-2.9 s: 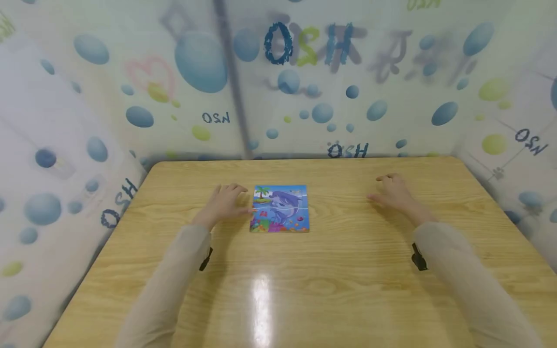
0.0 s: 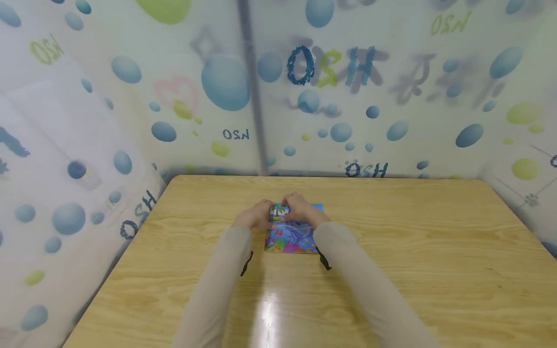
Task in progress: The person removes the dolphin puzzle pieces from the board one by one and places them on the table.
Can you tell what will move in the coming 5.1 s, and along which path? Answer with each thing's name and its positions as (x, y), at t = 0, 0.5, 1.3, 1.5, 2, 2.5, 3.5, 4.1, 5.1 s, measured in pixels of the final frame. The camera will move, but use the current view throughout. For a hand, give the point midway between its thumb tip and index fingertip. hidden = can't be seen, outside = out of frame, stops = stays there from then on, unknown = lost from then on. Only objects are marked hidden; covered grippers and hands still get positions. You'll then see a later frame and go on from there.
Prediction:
palm tree corner puzzle piece: (279, 210) (280, 209) (280, 208) (282, 208) (308, 206) (332, 204) (342, 209) stops
right hand: (277, 212) (276, 212) (278, 206) (284, 205) (304, 203) (328, 201) (340, 206) (338, 201) (293, 213)

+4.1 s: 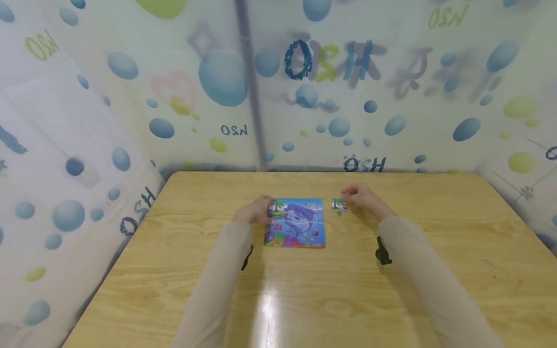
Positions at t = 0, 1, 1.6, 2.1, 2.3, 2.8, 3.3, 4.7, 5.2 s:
dolphin head and sky puzzle piece: (295, 206) (295, 206) (295, 206) (294, 205) (294, 205) (295, 204) (298, 202) (356, 201) (368, 203)
right hand: (337, 195) (292, 208) (289, 208) (290, 209) (290, 208) (290, 206) (296, 202) (356, 196) (367, 197)

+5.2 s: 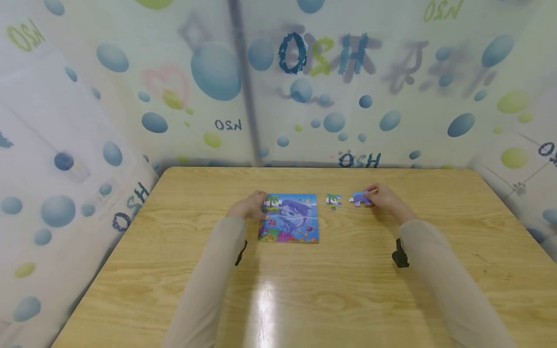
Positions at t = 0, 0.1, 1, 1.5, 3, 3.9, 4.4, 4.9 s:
sky and dolphin fin corner puzzle piece: (307, 201) (307, 201) (307, 201) (307, 201) (305, 199) (322, 197) (346, 196) (372, 194)
right hand: (362, 193) (363, 194) (363, 189) (328, 188) (297, 200) (316, 195) (339, 194) (365, 192)

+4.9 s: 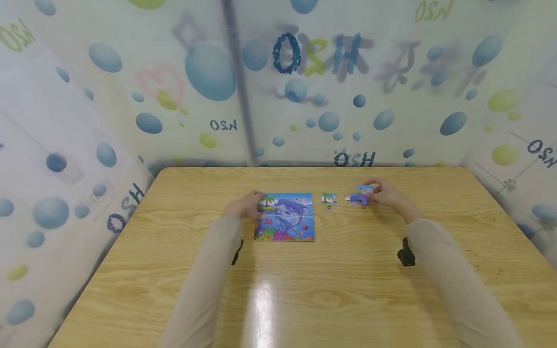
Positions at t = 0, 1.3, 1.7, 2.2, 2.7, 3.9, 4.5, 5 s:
sky and dolphin fin corner puzzle piece: (366, 192) (384, 199) stops
right hand: (360, 190) (387, 197) (390, 192) (370, 183) (344, 178) (277, 209) (268, 216) (269, 210)

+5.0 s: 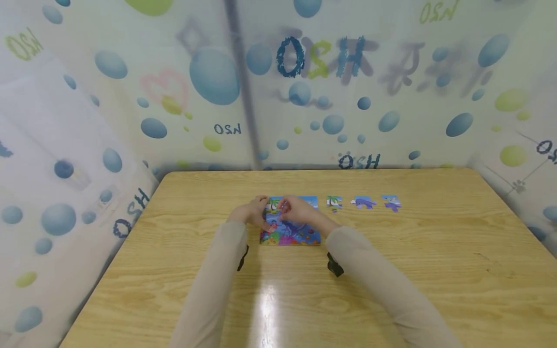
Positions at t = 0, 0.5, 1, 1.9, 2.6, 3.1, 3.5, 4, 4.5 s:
island shore and red fish puzzle piece: (275, 217) (293, 213) (314, 209) (337, 218) stops
right hand: (274, 214) (294, 209) (314, 206) (338, 214) (340, 217) (330, 208) (315, 204) (293, 208) (284, 215)

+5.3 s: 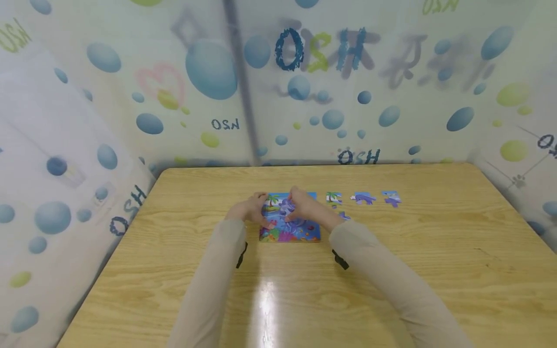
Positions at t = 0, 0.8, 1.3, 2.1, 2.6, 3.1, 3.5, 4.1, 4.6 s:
dolphin face and belly puzzle piece: (288, 213) (289, 209) (306, 204) (342, 202) (359, 204) (364, 214) (367, 219) stops
right hand: (281, 210) (284, 213) (300, 206) (338, 203) (356, 204) (363, 213) (365, 217) (366, 214) (344, 196)

